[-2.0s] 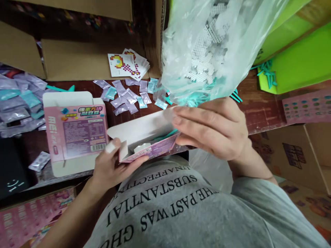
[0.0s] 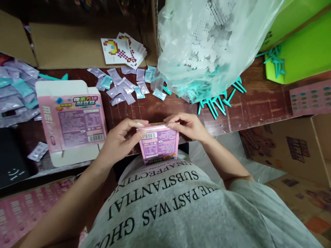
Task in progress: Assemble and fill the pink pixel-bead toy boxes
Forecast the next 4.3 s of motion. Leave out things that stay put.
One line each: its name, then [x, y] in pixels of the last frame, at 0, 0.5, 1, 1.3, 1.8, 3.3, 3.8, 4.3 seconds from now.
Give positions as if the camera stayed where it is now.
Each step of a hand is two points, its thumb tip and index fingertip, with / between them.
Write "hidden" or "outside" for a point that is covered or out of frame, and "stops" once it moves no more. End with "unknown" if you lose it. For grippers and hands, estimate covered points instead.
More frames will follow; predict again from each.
pink toy box: [159, 143] [218, 124] [249, 112] stops
pink toy box: [72, 122] [76, 119] [78, 116] [97, 114] [130, 120] [114, 122] stops
pixel pattern card: [116, 51] [116, 51] [116, 51] [116, 51] [116, 51] [118, 50] [130, 52] [233, 37]
right hand: [169, 127]/[167, 125] [242, 122]/[237, 114] [230, 74]/[243, 63] [95, 110]/[63, 99] [143, 112]/[139, 84] [118, 58]/[106, 35] [141, 48]/[144, 54] [242, 22]/[244, 32]

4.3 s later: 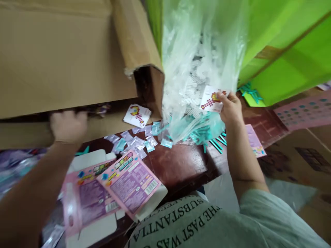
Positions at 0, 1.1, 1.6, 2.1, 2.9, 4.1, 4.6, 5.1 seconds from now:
pink toy box: [132, 185] [134, 189] [135, 185] [144, 186] [161, 188] hidden [126, 223] [132, 209]
teal plastic tool: [83, 152] [83, 152] [83, 152] [83, 152] [83, 152] [83, 152] [71, 146] [50, 136]
pixel pattern card: [214, 99] [150, 142] [198, 101] [231, 102] [182, 170] hidden hidden hidden
bag of colorful beads: [96, 110] [128, 147] [189, 106] [213, 108] [180, 187] hidden [130, 216] [126, 210]
left hand: [99, 113]/[98, 114] [142, 181]/[141, 169] [137, 188]/[156, 166] unknown
right hand: [216, 93]/[220, 95] [149, 148]/[154, 129] [197, 98]/[201, 96] [223, 103]/[221, 95] [173, 170]/[168, 157] [134, 146]/[133, 138] [63, 161]/[66, 156] [55, 154]/[68, 151]

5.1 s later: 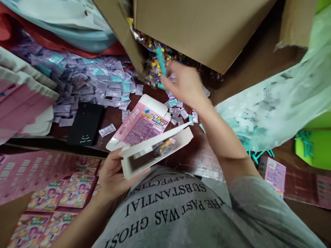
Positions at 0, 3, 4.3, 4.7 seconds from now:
pink toy box: [157, 152] [184, 163] [288, 184] [288, 184]
left hand: [149, 169]/[132, 151] [185, 149]/[180, 147] unknown
right hand: [162, 76]/[164, 80] [204, 155]/[202, 154] [296, 160]/[298, 154] [164, 123]/[158, 114]

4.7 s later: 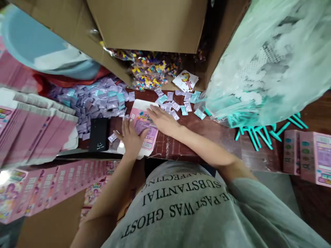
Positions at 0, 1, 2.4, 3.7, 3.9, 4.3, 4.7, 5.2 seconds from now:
pink toy box: [141, 127] [179, 140] [175, 143] hidden hidden [143, 134] stops
white pegboard: hidden hidden hidden hidden [243, 96] [190, 124] [180, 126] [187, 123]
left hand: [148, 126]/[133, 119] [173, 137]/[169, 125] [165, 130]/[163, 130] unknown
right hand: [155, 119]/[149, 113] [192, 135]/[187, 118] [186, 131]/[181, 128] [248, 89]/[247, 88] [244, 101]/[250, 91] [195, 129]/[201, 129] [183, 131]/[181, 120] [187, 129]/[186, 121]

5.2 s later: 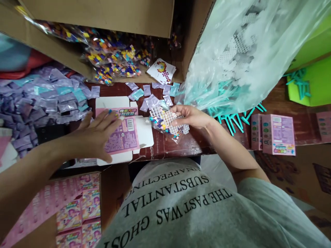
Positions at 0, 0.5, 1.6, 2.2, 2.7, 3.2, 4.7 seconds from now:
pink toy box: [120, 135] [143, 136] [170, 146] [142, 136] [144, 128] [138, 125] [136, 129]
bag of colorful beads: [165, 125] [177, 123] hidden hidden hidden hidden hidden
white pegboard: [169, 119] [175, 122] hidden hidden hidden hidden hidden
teal plastic tool: hidden hidden [231, 126] [121, 138] [124, 137] [121, 127] [118, 127]
left hand: [113, 148]/[124, 117] [139, 152]/[138, 123] [160, 158]/[152, 128] [136, 150]/[124, 141] [140, 144]/[127, 138] [140, 139]/[125, 132] [135, 141]/[123, 133]
right hand: [169, 126]/[167, 117] [182, 127]/[175, 116] [233, 114]/[230, 115] [141, 106]/[136, 97] [169, 74]/[167, 76] unknown

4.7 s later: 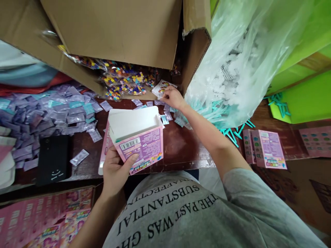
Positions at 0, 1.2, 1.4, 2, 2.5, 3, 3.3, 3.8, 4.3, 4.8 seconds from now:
pink toy box: [138, 141] [166, 138] [172, 153] [177, 167] [180, 165] [282, 150] [270, 147] stops
pink toy box: [106, 148] [106, 148] [106, 148] [106, 148] [106, 148] [121, 136] [124, 137] [123, 140] [147, 144] [151, 155]
teal plastic tool: [122, 139] [148, 140] hidden hidden hidden hidden hidden hidden hidden hidden
left hand: [137, 153]/[125, 145] [163, 154]/[146, 142] [167, 160]/[156, 145] [168, 151]/[164, 150] [174, 154]/[168, 149] [148, 143]/[121, 131] [145, 140]/[116, 132] [108, 147]/[95, 136] [135, 151]/[116, 123] [131, 141]/[126, 136]
right hand: [162, 98]/[163, 99] [183, 150]/[187, 121] [187, 157]/[188, 141] [186, 152]/[189, 150] [193, 158]/[190, 153] [286, 124]/[286, 122] [153, 133]/[143, 128] [100, 129]/[100, 124] [155, 127]/[154, 110] [160, 137]/[155, 125]

